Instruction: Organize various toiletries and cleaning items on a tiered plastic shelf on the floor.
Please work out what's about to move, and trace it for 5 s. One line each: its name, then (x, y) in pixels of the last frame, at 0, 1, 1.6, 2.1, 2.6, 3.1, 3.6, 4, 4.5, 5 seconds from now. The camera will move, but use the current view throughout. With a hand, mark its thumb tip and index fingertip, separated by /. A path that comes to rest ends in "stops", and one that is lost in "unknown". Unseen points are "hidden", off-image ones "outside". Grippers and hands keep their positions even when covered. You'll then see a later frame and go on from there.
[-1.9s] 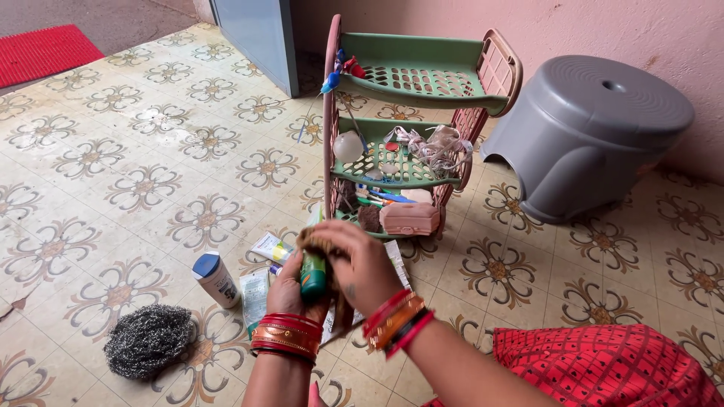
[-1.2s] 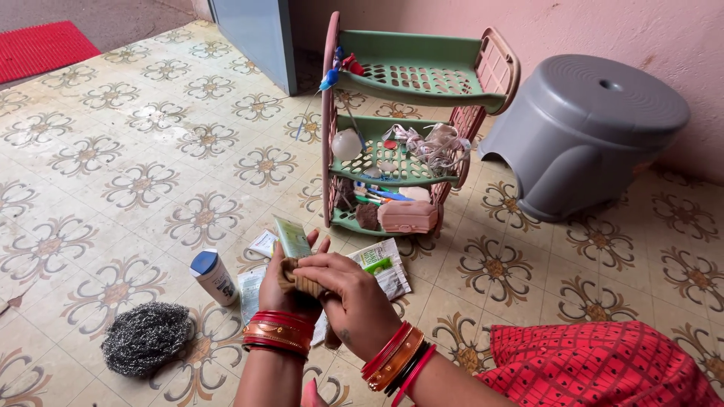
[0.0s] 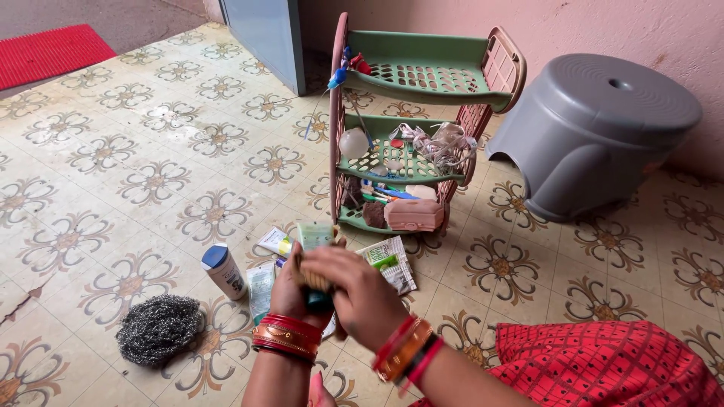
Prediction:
green face wash tube: (317, 254) (303, 256) (299, 252) (312, 252) (309, 242) (321, 248) (310, 232) (321, 244) (304, 236) (322, 256)
brown cloth: (315, 275) (311, 290) (341, 294) (346, 269) (332, 297) (346, 257) (313, 266) (353, 229) (296, 259) (306, 232)
left hand: (294, 240)/(330, 238) (284, 246)/(321, 244) (286, 234)/(300, 237) (291, 239)/(318, 227) (290, 241)/(309, 233) (299, 237)/(316, 223) (300, 236)/(319, 224) (305, 235)/(314, 220) (293, 241)/(324, 233) (300, 242)/(318, 233)
right hand: (344, 289)/(310, 262) (334, 307)/(299, 277) (328, 272)/(330, 257) (339, 232)/(339, 228) (353, 298)/(316, 288) (340, 236)/(330, 223) (333, 277)/(317, 251) (367, 215)/(354, 197) (328, 274)/(310, 258) (335, 241)/(315, 222)

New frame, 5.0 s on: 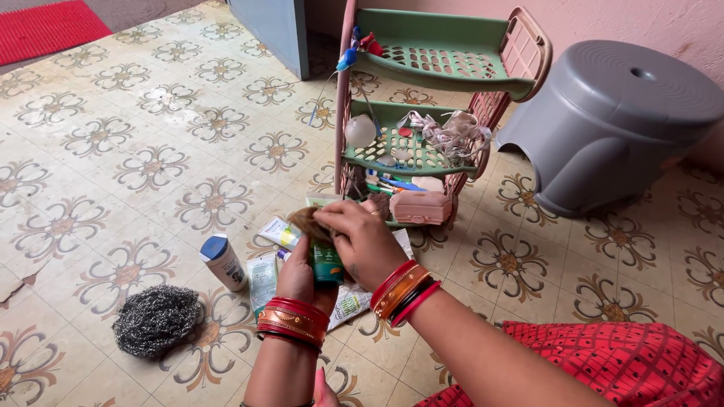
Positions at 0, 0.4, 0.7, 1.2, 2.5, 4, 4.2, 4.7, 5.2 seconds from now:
green face wash tube: (326, 249) (318, 232) (328, 243) (316, 237) (302, 239) (317, 233) (314, 234) (314, 242) (306, 236)
brown cloth: (310, 224) (305, 274) (309, 237) (313, 241) (335, 283) (308, 267) (310, 273) (297, 251) (304, 275)
left hand: (303, 233)/(322, 224) (296, 232)/(324, 229) (289, 225)/(325, 217) (283, 230)/(320, 229) (270, 236)/(300, 219) (276, 232)/(315, 222) (273, 233)/(316, 219) (261, 233)/(310, 224) (292, 233)/(313, 226)
right hand: (340, 234)/(320, 213) (335, 288)/(311, 272) (339, 248)/(312, 226) (339, 252)/(328, 243) (340, 262)/(333, 252) (342, 288)/(313, 258) (342, 295)/(315, 267) (333, 266)/(305, 244) (332, 291)/(302, 270)

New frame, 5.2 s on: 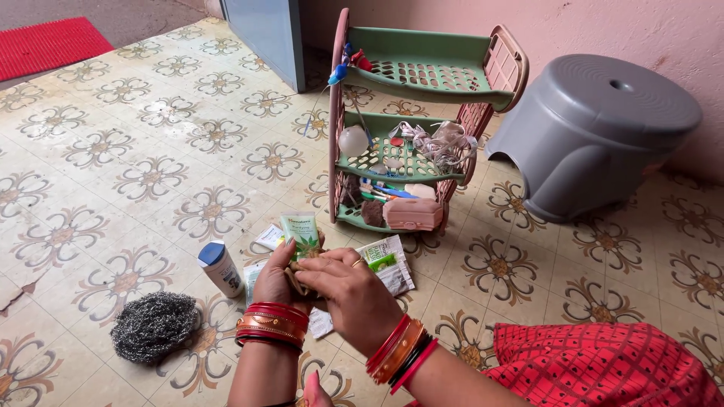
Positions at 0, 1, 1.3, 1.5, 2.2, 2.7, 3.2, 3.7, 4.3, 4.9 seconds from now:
green face wash tube: (303, 242) (317, 246) (314, 235) (310, 238) (319, 260) (310, 237) (320, 257) (307, 245) (330, 260) (316, 255)
brown cloth: (301, 278) (318, 246) (303, 264) (306, 272) (297, 227) (300, 274) (311, 218) (295, 267) (323, 236) (306, 241)
left hand: (290, 238)/(310, 232) (264, 236)/(321, 225) (260, 237)/(313, 226) (257, 239)/(314, 221) (270, 230)/(323, 217) (251, 241)/(312, 228) (265, 235)/(328, 228) (257, 242)/(307, 236) (314, 244)/(323, 244) (305, 247)/(313, 234)
right hand: (328, 293)/(299, 273) (349, 266)/(324, 244) (341, 278)/(311, 259) (341, 290)/(312, 267) (323, 235)/(303, 223) (327, 292)/(301, 269) (332, 238)/(315, 217) (327, 287)/(303, 262) (347, 250)/(330, 233) (334, 245)/(317, 234)

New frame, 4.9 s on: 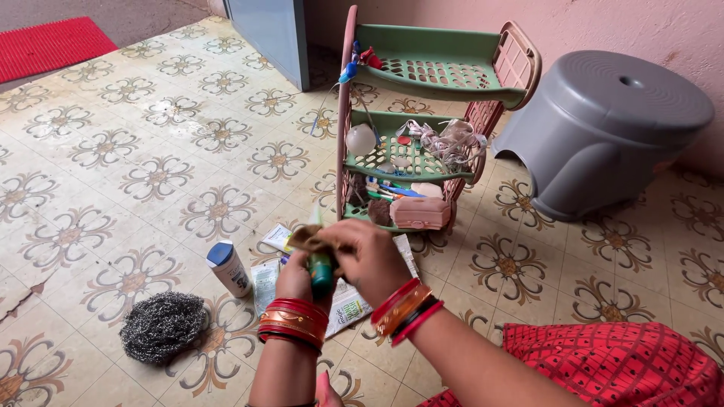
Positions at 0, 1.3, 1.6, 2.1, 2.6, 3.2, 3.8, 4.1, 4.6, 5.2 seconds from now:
green face wash tube: (319, 254) (305, 241) (309, 258) (299, 242) (284, 256) (285, 247) (283, 248) (288, 249) (291, 249) (323, 268)
brown cloth: (310, 241) (294, 261) (303, 231) (290, 275) (282, 272) (297, 269) (298, 272) (313, 268) (330, 263) (304, 237)
left hand: (308, 246)/(316, 233) (307, 245)/(315, 236) (296, 239)/(321, 229) (283, 243)/(318, 240) (272, 239)/(301, 235) (278, 249)/(300, 235) (281, 249)/(298, 238) (282, 246)/(301, 234) (278, 241)/(301, 229) (274, 228)/(324, 217)
right hand: (338, 245)/(321, 234) (329, 267)/(304, 253) (327, 244)/(314, 232) (322, 279)/(296, 262) (320, 274)/(291, 256) (322, 277)/(303, 256) (323, 278)/(305, 260) (334, 273)/(316, 259) (350, 266)/(331, 253) (319, 243)/(299, 227)

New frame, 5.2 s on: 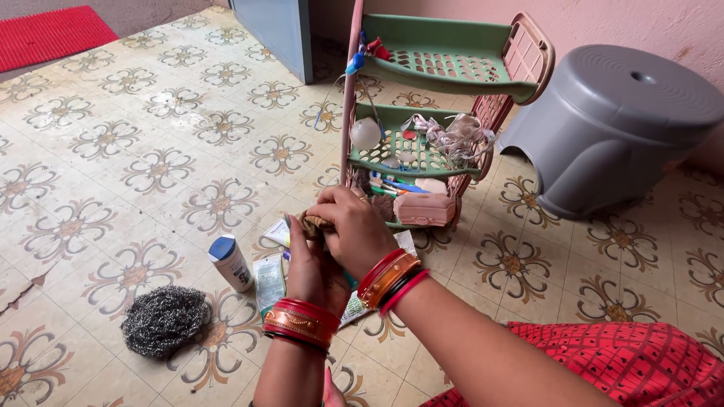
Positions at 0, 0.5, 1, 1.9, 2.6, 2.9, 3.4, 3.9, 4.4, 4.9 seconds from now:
green face wash tube: (334, 258) (315, 237) (334, 250) (326, 228) (351, 241) (368, 234) (405, 252) (483, 259) (472, 255) (476, 261)
brown cloth: (316, 226) (310, 275) (316, 229) (320, 253) (348, 242) (360, 234) (410, 257) (495, 266) (482, 258) (472, 270)
left hand: (285, 217)/(335, 207) (247, 228)/(323, 219) (275, 220)/(335, 213) (270, 221)/(331, 219) (301, 220)/(350, 231) (319, 207)/(370, 219) (380, 235)/(402, 235) (467, 269)/(467, 250) (461, 272)/(453, 255) (462, 282)/(451, 261)
right hand: (330, 233)/(310, 216) (341, 292)/(315, 272) (342, 239)/(317, 220) (347, 254)/(320, 234) (372, 256)/(354, 233) (386, 247)/(373, 223) (432, 265)/(414, 244) (503, 267)/(493, 248) (493, 266)/(489, 248) (486, 277)/(480, 260)

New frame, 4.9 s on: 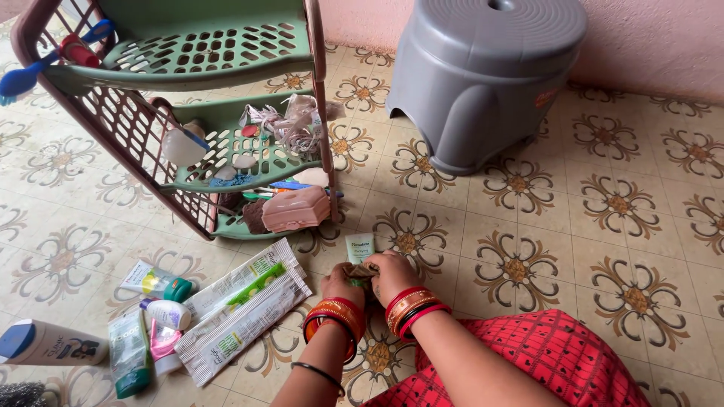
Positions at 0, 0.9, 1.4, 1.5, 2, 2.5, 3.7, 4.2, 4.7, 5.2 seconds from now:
brown cloth: (362, 274) (364, 266) (359, 265) (360, 265) (361, 263) (363, 266) (254, 353) (231, 353) (236, 348) (238, 348)
small white bottle with purple cap: (166, 313) (166, 313) (166, 313) (166, 313) (166, 313) (166, 313) (166, 313) (170, 313) (173, 313) (188, 316)
left hand: (360, 286)/(347, 265) (283, 228)/(291, 229) (290, 217)/(301, 215) (290, 217)/(300, 214) (301, 215)/(303, 212) (355, 294)/(347, 261) (200, 327)/(177, 302) (190, 325)/(190, 311) (184, 332)/(152, 327) (184, 321)/(155, 328)
right hand: (379, 278)/(369, 260) (383, 272)/(370, 254) (377, 274)/(364, 253) (377, 275)/(364, 254) (377, 272)/(364, 252) (377, 269)/(365, 252) (276, 354)/(247, 337) (254, 351)/(227, 336) (256, 341)/(232, 327) (255, 340)/(231, 326)

